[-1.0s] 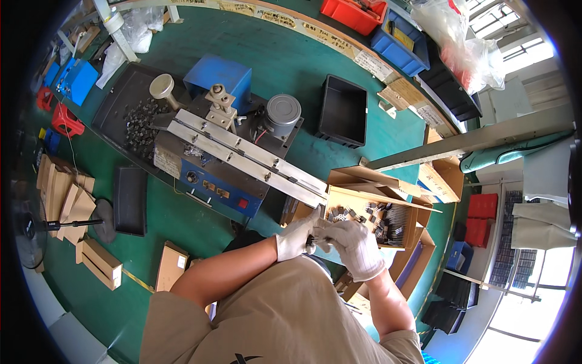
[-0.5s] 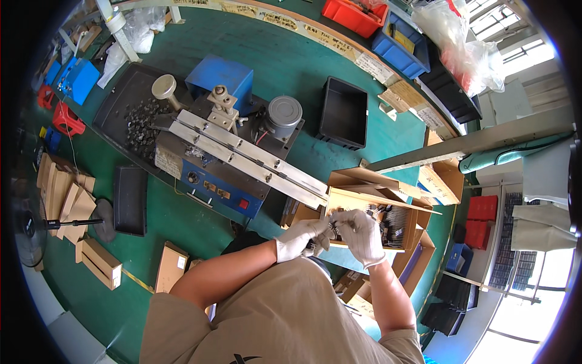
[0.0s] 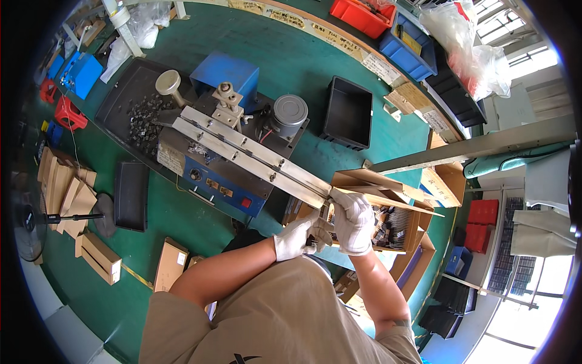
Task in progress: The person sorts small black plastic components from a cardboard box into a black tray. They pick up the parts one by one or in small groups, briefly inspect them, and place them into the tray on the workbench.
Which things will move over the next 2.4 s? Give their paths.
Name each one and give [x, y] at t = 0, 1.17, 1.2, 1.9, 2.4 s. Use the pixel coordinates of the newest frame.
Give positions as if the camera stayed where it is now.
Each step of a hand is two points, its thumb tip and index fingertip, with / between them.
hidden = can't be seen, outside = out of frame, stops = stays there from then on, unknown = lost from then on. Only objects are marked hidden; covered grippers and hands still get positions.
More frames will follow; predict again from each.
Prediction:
small black component: hidden [331, 226] [331, 226] [333, 197] [323, 195]
right hand: [336, 201]/[334, 194] [333, 235]/[337, 224] [332, 235]/[336, 223] [341, 204]/[339, 191] [326, 233]/[330, 220]

